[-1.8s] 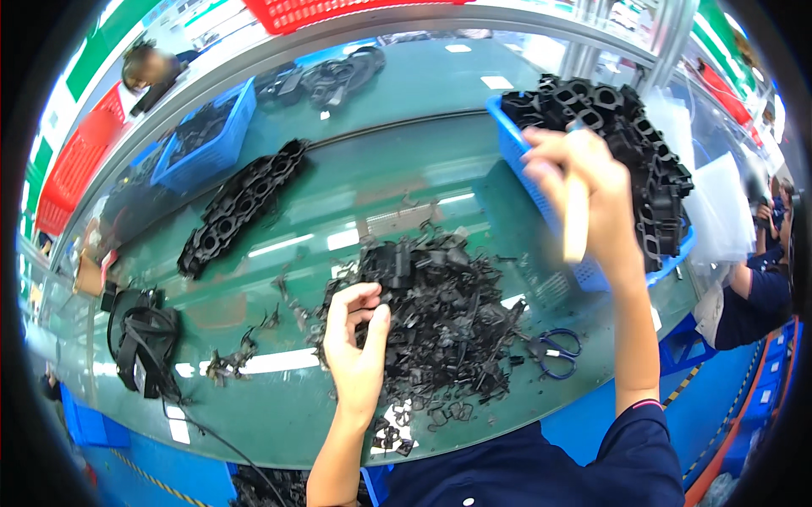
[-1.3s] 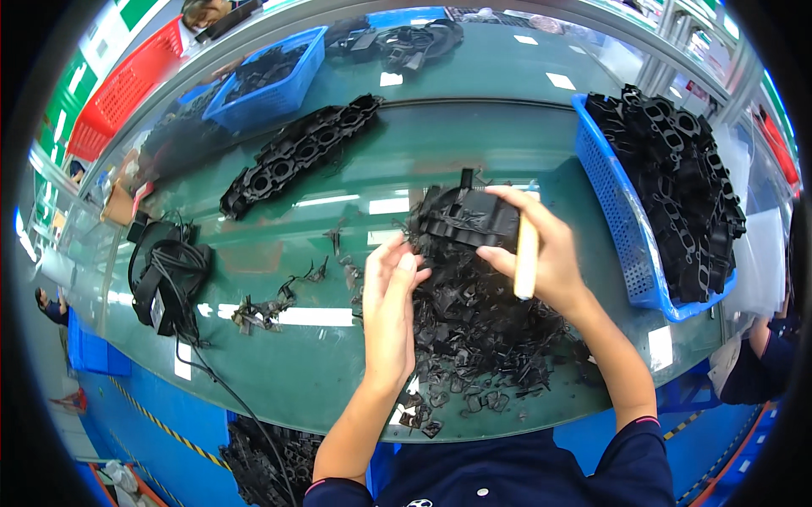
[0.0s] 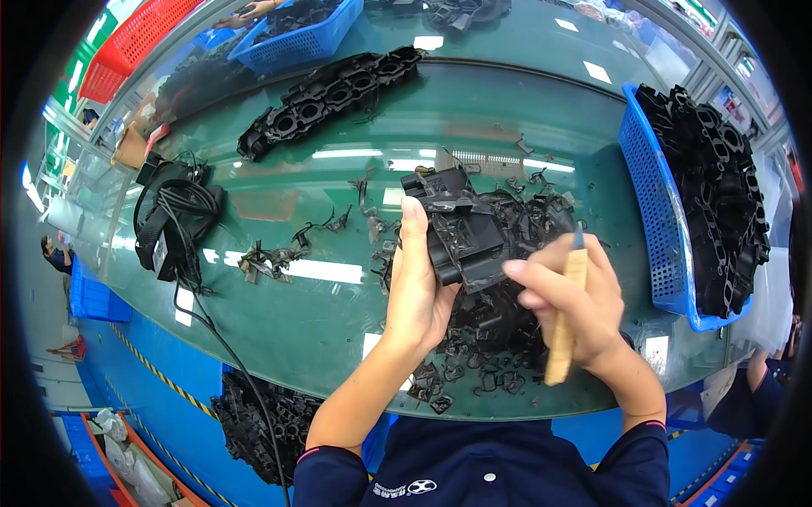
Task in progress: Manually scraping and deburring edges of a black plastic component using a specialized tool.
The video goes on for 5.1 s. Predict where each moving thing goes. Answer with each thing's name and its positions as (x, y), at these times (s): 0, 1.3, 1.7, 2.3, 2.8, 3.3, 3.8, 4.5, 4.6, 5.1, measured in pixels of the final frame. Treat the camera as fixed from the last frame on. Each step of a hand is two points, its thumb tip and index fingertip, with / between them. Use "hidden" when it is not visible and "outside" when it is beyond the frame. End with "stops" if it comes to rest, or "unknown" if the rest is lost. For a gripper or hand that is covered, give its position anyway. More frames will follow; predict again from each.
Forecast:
black plastic component: (462, 233) (489, 242) (450, 222) (462, 246) (456, 239) (500, 249) (459, 221) (463, 226) (462, 226) (460, 238)
yellow-handled deburring knife: (568, 307) (594, 261) (628, 257) (662, 226) (673, 254) (672, 240) (647, 213) (573, 298) (571, 304) (575, 296)
left hand: (395, 197)/(457, 204) (455, 213)/(488, 220) (393, 212)/(463, 200) (404, 226)/(489, 192) (414, 216)/(484, 199) (469, 218)/(498, 195) (416, 204)/(502, 178) (435, 219)/(485, 202) (432, 217)/(484, 201) (459, 243)/(484, 210)
right hand: (507, 300)/(508, 266) (547, 236)/(538, 238) (602, 209)/(587, 209) (644, 178)/(624, 177) (657, 217)/(633, 208) (654, 197)/(631, 199) (628, 169)/(595, 166) (523, 275)/(533, 251) (524, 279)/(533, 256) (538, 251)/(546, 238)

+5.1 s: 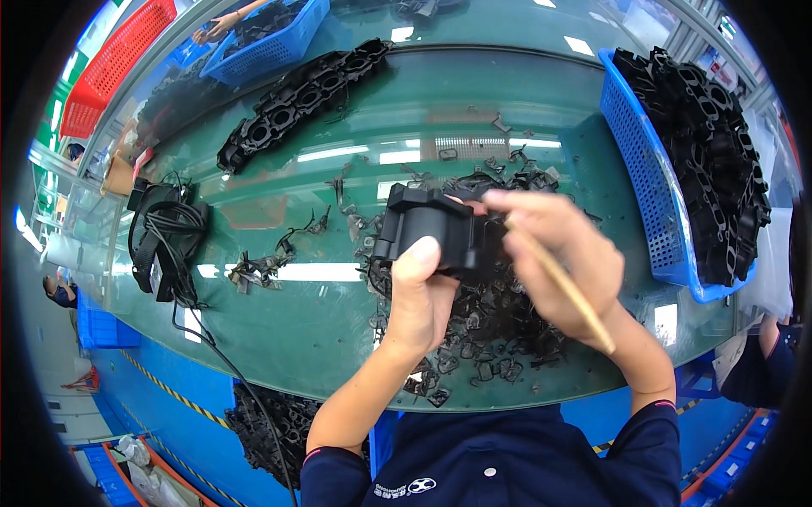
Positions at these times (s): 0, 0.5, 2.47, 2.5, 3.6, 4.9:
black plastic component: (429, 229) (401, 205) (476, 243) (476, 243) (479, 239) (482, 248)
yellow-handled deburring knife: (558, 279) (643, 187) (586, 226) (586, 228) (678, 234) (612, 245)
left hand: (422, 236)/(456, 196) (333, 199)/(419, 159) (477, 266)/(459, 205) (476, 265)/(459, 205) (494, 268)/(469, 197) (504, 284)/(474, 201)
right hand: (514, 234)/(519, 219) (610, 133)/(611, 130) (528, 223)/(530, 208) (527, 221)/(531, 207) (659, 179)/(584, 165) (545, 230)/(548, 192)

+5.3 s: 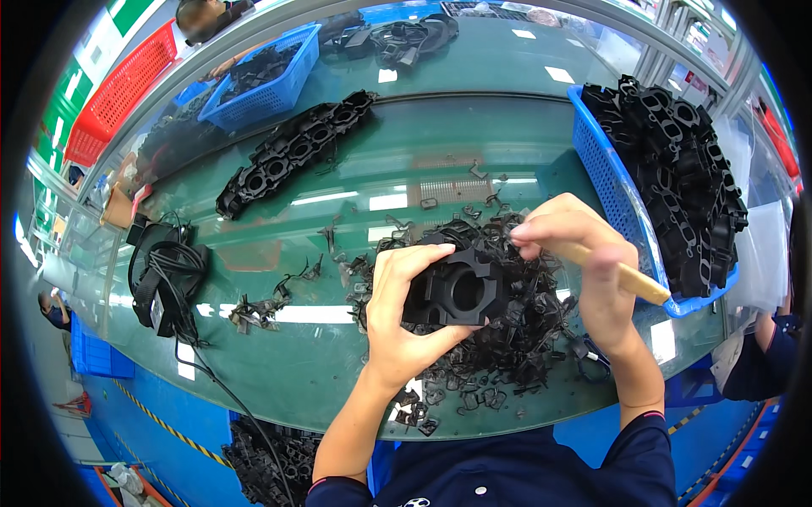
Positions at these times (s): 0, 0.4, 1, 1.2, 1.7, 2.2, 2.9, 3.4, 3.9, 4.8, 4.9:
black plastic component: (457, 289) (456, 286) (454, 285) (453, 287) (435, 284) (458, 290) (451, 298) (465, 318) (465, 295) (430, 314) (430, 314)
yellow-handled deburring knife: (599, 266) (577, 287) (553, 319) (584, 285) (586, 253) (562, 289) (558, 289) (569, 275) (535, 294) (546, 310) (542, 316)
left hand: (478, 320)/(442, 248) (479, 318)/(441, 249) (472, 311)/(440, 250) (475, 317)/(433, 249) (388, 253)/(455, 232) (457, 308)/(441, 241) (416, 292)/(451, 247) (426, 306)/(481, 266) (451, 292)/(454, 248) (411, 257)/(473, 275) (413, 256)/(473, 283)
right hand: (557, 251)/(525, 225) (512, 279)/(515, 251) (502, 282)/(516, 268) (546, 229)/(549, 220) (536, 237)/(532, 204) (498, 286)/(497, 266) (490, 308)/(483, 281) (516, 243)/(511, 261) (474, 310)/(502, 270) (488, 294)/(480, 278) (484, 303)/(487, 290)

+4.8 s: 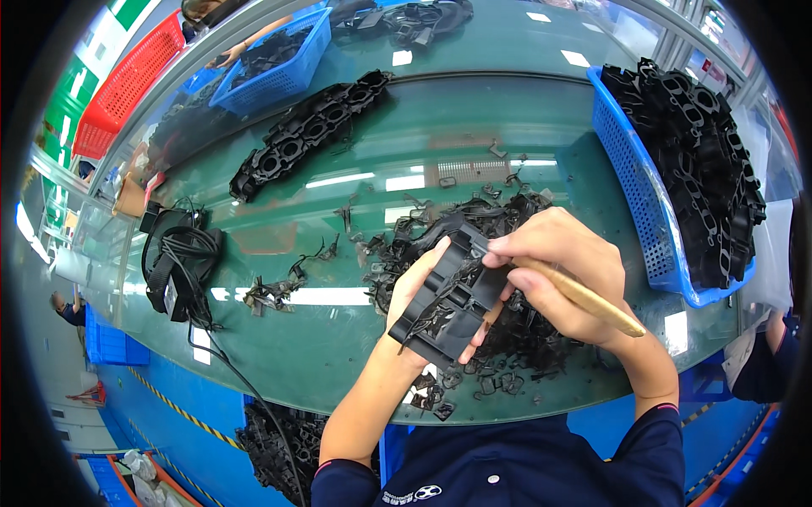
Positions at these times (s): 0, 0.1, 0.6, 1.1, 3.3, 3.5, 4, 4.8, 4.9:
black plastic component: (450, 294) (450, 294) (451, 301) (460, 297) (451, 269) (449, 259) (466, 277) (495, 289) (495, 289)
yellow-handled deburring knife: (571, 292) (567, 298) (566, 316) (589, 230) (566, 314) (600, 259) (573, 311) (639, 202) (633, 214)
left hand: (431, 236)/(495, 255) (433, 234)/(494, 263) (427, 237)/(486, 266) (443, 229)/(513, 250) (433, 287)/(452, 227) (408, 267)/(454, 232) (439, 282)/(478, 237) (451, 279)/(505, 256) (448, 276)/(503, 255)
right hand: (511, 274)/(504, 256) (507, 284)/(511, 269) (501, 311)/(508, 301) (534, 225)/(535, 218) (525, 286)/(528, 275) (536, 237)/(544, 232) (501, 317)/(510, 294) (588, 171)/(591, 165) (577, 185)/(584, 171)

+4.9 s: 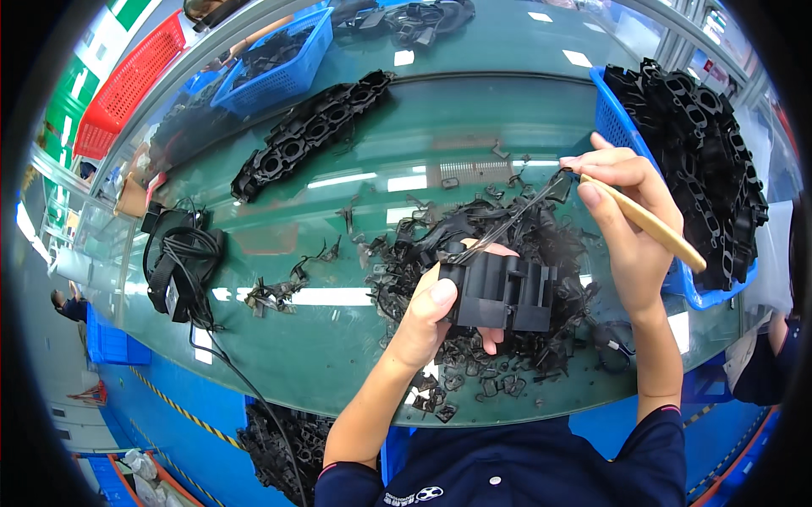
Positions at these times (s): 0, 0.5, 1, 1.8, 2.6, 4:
black plastic component: (497, 292) (493, 281) (485, 281) (476, 300) (476, 294) (473, 290)
yellow-handled deburring knife: (637, 215) (557, 282) (539, 284) (568, 265) (537, 287) (578, 264)
left hand: (451, 279)/(506, 257) (480, 285)/(493, 253) (522, 318)/(480, 259) (500, 325)/(478, 256) (499, 321)/(472, 253) (499, 328)/(464, 251)
right hand: (581, 186)/(587, 172) (498, 285)/(508, 244) (503, 267)/(518, 262) (510, 259)/(521, 237) (493, 267)/(515, 257) (514, 254)/(522, 242)

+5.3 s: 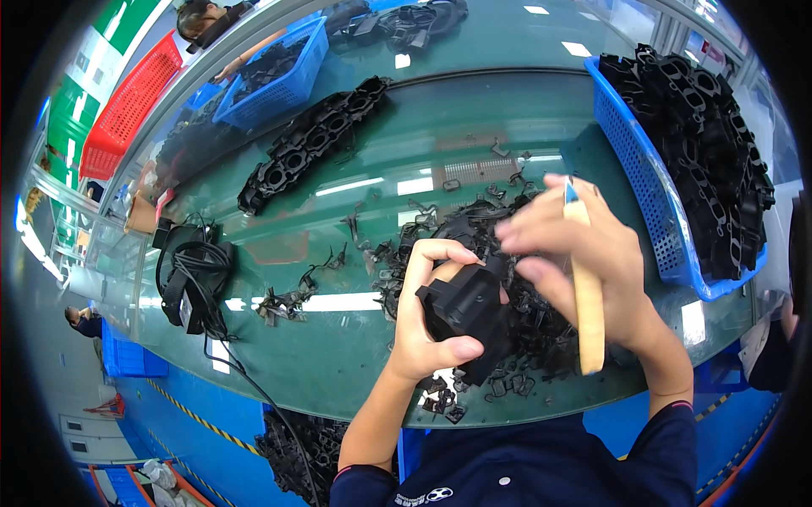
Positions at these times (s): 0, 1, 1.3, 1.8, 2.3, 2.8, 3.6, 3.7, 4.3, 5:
black plastic component: (467, 314) (440, 287) (444, 288) (437, 290) (435, 284) (472, 315) (473, 280) (468, 278) (466, 282) (478, 284)
yellow-handled deburring knife: (584, 279) (534, 306) (543, 310) (533, 294) (542, 287) (527, 299) (628, 289) (591, 304) (554, 315) (612, 226)
left hand: (488, 352)/(463, 252) (472, 302)/(428, 235) (468, 307)/(435, 239) (411, 274)/(428, 237) (365, 245)/(449, 253) (455, 248)/(498, 253) (427, 269)/(478, 239) (427, 273)/(472, 238) (422, 275)/(465, 240) (427, 273)/(489, 246)
right hand: (526, 265)/(521, 239) (481, 310)/(502, 289) (490, 301)/(503, 297) (484, 285)/(499, 279) (498, 276)/(496, 262) (483, 311)/(472, 285) (614, 269)/(532, 218) (530, 264)/(521, 239) (496, 293)/(502, 280) (553, 205)/(552, 202)

